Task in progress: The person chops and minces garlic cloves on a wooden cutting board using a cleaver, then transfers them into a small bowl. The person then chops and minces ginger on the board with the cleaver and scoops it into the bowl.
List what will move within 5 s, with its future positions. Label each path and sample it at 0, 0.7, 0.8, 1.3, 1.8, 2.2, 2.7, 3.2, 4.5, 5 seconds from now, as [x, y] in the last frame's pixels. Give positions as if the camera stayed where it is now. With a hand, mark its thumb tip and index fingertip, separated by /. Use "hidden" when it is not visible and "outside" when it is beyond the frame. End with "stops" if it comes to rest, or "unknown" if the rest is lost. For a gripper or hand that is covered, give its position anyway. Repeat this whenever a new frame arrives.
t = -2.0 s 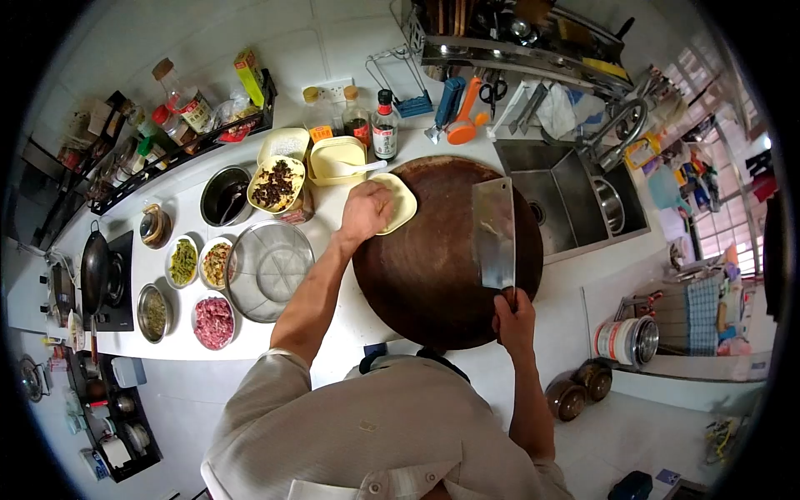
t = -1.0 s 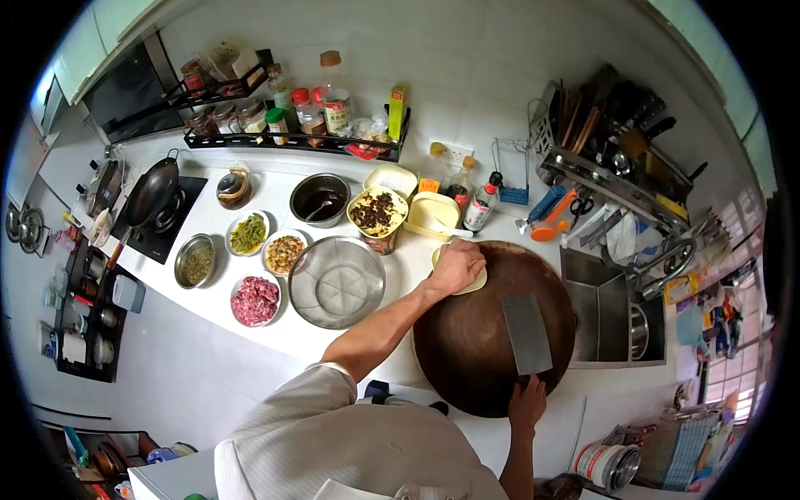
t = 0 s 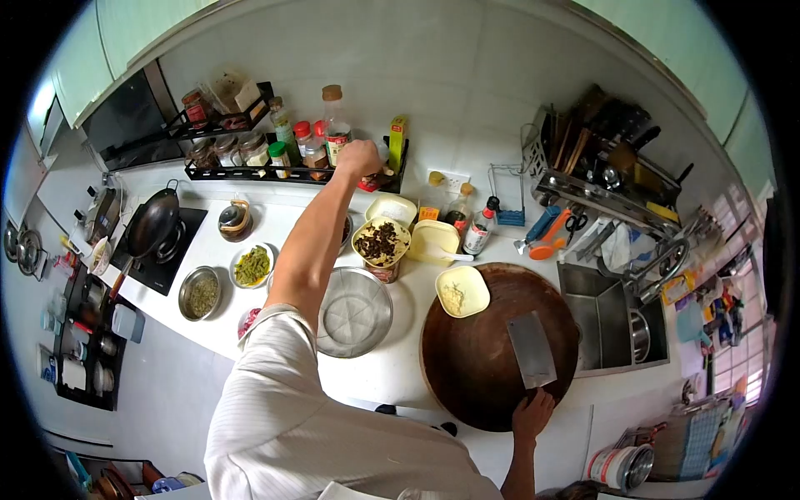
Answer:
steel cleaver with wooden handle: [531, 350] [531, 349] [531, 351] [534, 348] [535, 371] [525, 383] [513, 393] [521, 397] [512, 393] [510, 391]
piece of ginger root: [382, 171] [394, 177] [402, 184] [467, 358] [505, 386] [506, 385] hidden hidden hidden hidden
left hand: [374, 160]/[368, 158] [384, 175]/[397, 164] [391, 180]/[404, 168] [468, 362]/[465, 349] [503, 403]/[512, 392] [498, 395]/[504, 387] stops
right hand: [527, 400]/[540, 390] [527, 399]/[539, 389] [526, 398]/[538, 388] [543, 389]/[552, 375] [552, 411]/[552, 397] [552, 415]/[552, 399] [542, 422]/[548, 411] [552, 430]/[559, 419] [547, 423]/[552, 416] [545, 418]/[549, 412]

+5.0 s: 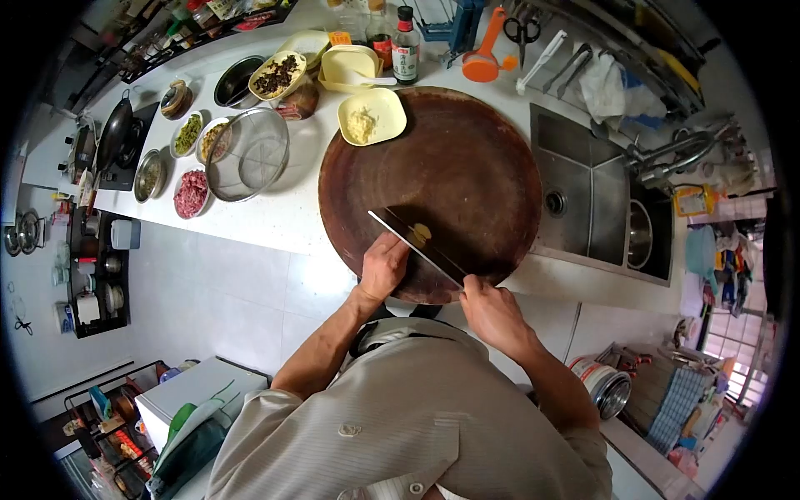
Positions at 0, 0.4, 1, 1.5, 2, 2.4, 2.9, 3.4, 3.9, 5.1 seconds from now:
steel cleaver with wooden handle: [416, 247] [420, 250] [426, 256] [433, 245] [424, 253] [431, 253] [431, 247] [425, 247] [435, 247] [442, 252]
piece of ginger root: hidden hidden hidden [415, 239] [409, 242] [412, 241] [416, 241] [415, 244] [414, 240] [257, 7]
left hand: [402, 251]/[413, 240] [405, 247]/[414, 239] [405, 247]/[413, 239] [407, 248]/[412, 238] [405, 251]/[412, 243] [406, 249]/[413, 238] [407, 248]/[412, 238] [407, 247]/[413, 238] [414, 253]/[410, 238] [240, 5]/[236, 3]

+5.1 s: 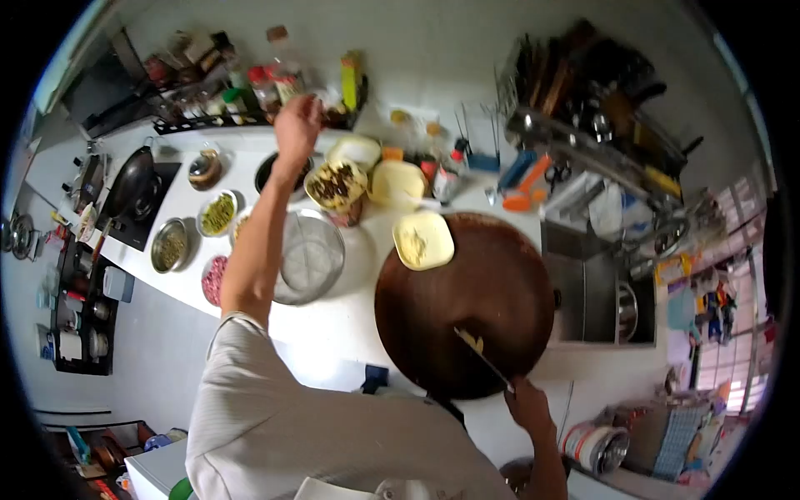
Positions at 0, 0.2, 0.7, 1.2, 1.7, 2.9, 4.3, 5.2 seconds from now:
steel cleaver with wooden handle: [481, 357] [482, 353] [491, 338] [486, 347] [493, 336] [529, 323] [511, 331] [484, 357]
left hand: [319, 102]/[314, 97] [323, 152]/[319, 148] [412, 339]/[416, 335] [446, 338]/[476, 334] [443, 334]/[467, 336] [483, 355]/[475, 354] [474, 357]/[477, 351] [463, 357]/[474, 345]
right hand: [506, 392]/[514, 385] [509, 388]/[518, 381] [520, 353]/[523, 361] [514, 358]/[520, 366] [521, 349]/[529, 356] [546, 347]/[549, 355] [534, 370]/[537, 353] [524, 395]/[520, 376]

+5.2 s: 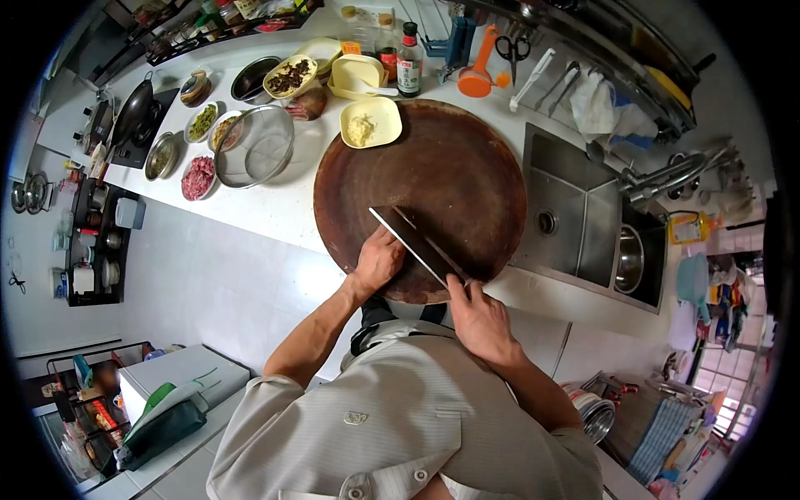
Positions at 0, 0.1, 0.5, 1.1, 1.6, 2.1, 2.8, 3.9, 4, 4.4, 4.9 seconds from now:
steel cleaver with wooden handle: [412, 245] [417, 249] [414, 244] [412, 242] [409, 234] [409, 231] [413, 240] [408, 223] stops
right hand: [461, 306]/[457, 279] [464, 307]/[464, 288] [460, 303]/[461, 295] [459, 297]/[460, 290] [457, 293]/[458, 287] [454, 288]/[458, 283] [457, 293]/[458, 284] [449, 271]/[449, 262] [450, 274]/[452, 266] [443, 272]/[447, 263] [447, 270]/[448, 259]

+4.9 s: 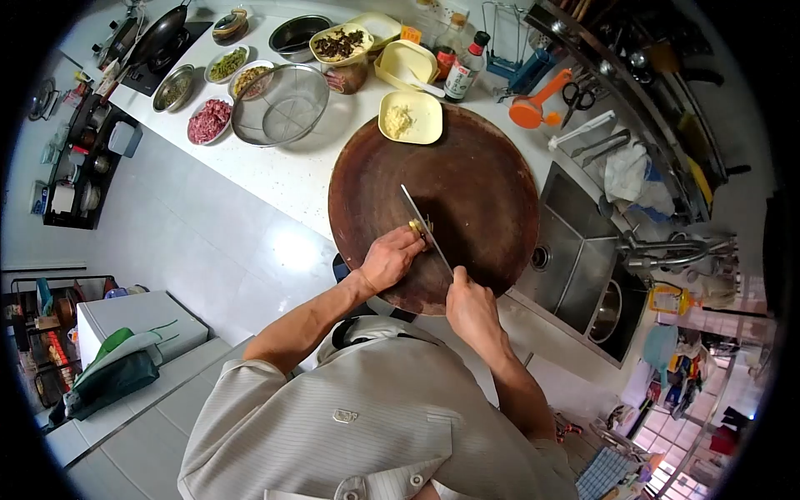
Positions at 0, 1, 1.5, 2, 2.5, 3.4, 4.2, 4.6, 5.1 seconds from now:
steel cleaver with wooden handle: [428, 230] [416, 216] [418, 217] [435, 220] [436, 225] [430, 231] [434, 237] [430, 233] [445, 231]
left hand: [414, 251]/[426, 240] [414, 253]/[424, 242] [412, 253]/[422, 242] [398, 224]/[404, 210] [414, 254]/[426, 244] [413, 255]/[428, 245] [417, 258]/[424, 247] stops
right hand: [455, 289]/[458, 278] [449, 275]/[453, 266] [448, 274]/[453, 266] [460, 275]/[466, 271] [462, 281]/[468, 279] [463, 287]/[466, 280] [458, 287]/[465, 283] [455, 286]/[463, 281] [463, 288]/[471, 281]

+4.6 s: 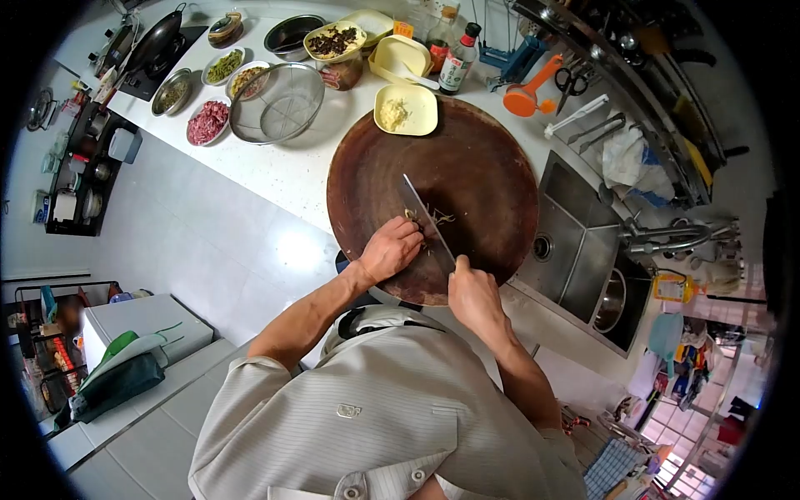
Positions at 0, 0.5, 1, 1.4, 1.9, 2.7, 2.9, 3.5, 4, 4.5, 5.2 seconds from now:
steel cleaver with wooden handle: [428, 222] [442, 219] [454, 218] [450, 228] [456, 225] [512, 236] [506, 240] [472, 248] [449, 248] [441, 234] [438, 227]
pile of cut yellow ginger: [418, 221] [420, 223] [421, 223] [417, 221] [412, 219] [428, 232] stops
left hand: [418, 246]/[421, 237] [414, 247]/[418, 239] [414, 245]/[421, 232] [405, 200]/[432, 202] [401, 214]/[421, 216] [431, 236]/[437, 226] [426, 235]/[437, 220] [427, 251]/[439, 215] [420, 237]/[430, 221] [420, 232]/[424, 227] [419, 230]/[422, 226]
right hand: [455, 274]/[463, 270] [462, 276]/[470, 269] [473, 268]/[478, 263] [470, 272]/[461, 267] [466, 267]/[460, 261] [508, 281]/[507, 275] [505, 285]/[504, 277] [470, 302]/[482, 297] [422, 301]/[451, 280] [412, 302]/[442, 264] [410, 298]/[439, 259]

